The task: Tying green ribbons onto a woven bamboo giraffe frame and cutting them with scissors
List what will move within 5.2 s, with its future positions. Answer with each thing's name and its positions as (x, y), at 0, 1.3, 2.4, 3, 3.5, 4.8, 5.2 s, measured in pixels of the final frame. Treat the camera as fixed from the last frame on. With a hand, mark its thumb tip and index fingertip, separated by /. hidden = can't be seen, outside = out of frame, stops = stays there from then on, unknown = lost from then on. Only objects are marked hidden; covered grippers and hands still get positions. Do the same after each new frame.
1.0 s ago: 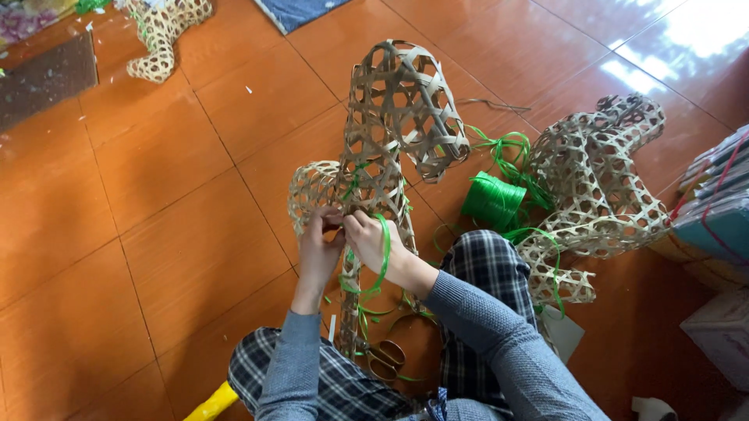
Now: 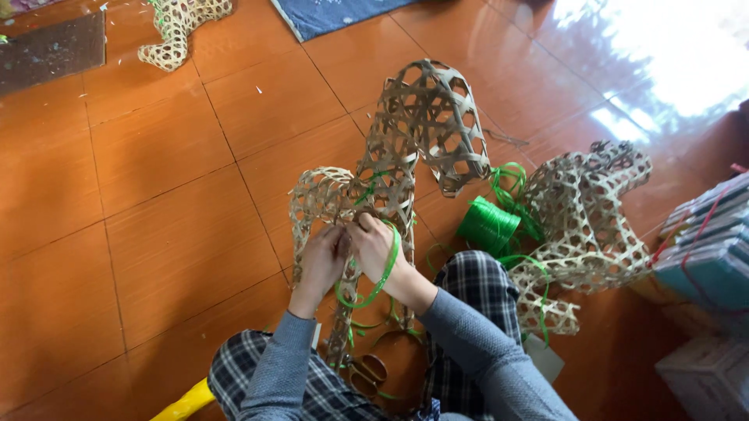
woven bamboo giraffe frame: (384, 175) (330, 183) (305, 167) (301, 163) (293, 174) (290, 187) (296, 186)
green ribbon strand: (390, 263) (374, 297) (329, 283) stops
left hand: (347, 237)/(347, 240) (329, 255)/(319, 234) (313, 225)/(318, 233) (319, 220)/(321, 229) (307, 237)/(309, 247) (300, 247)/(294, 247) (306, 245)/(302, 244)
right hand: (355, 240)/(350, 230) (326, 289)/(327, 282) (461, 257)/(462, 253) (457, 276)/(459, 270) (469, 306)/(470, 299) (458, 315)/(461, 318) (463, 314)/(462, 314)

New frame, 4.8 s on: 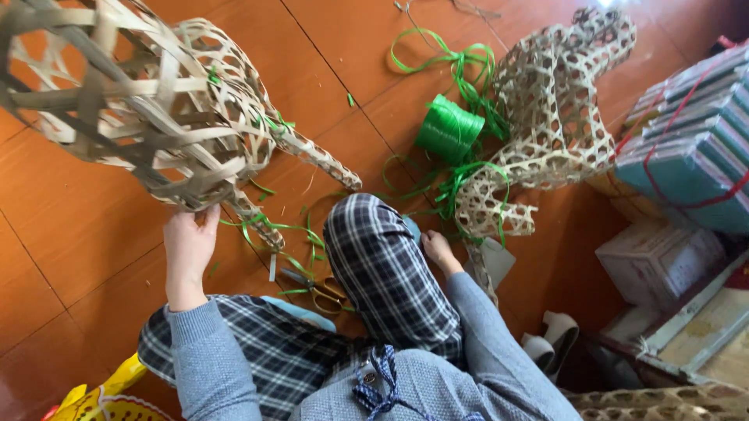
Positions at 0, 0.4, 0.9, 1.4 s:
woven bamboo giraffe frame: (181, 123) (188, 123) (192, 127) (198, 129)
left hand: (217, 204)/(212, 203) (224, 201)/(220, 199) (213, 206)/(212, 210) (201, 209)/(192, 187)
right hand: (419, 234)/(423, 234) (424, 234)/(424, 232) (443, 279)/(445, 281) (446, 262)/(453, 265)

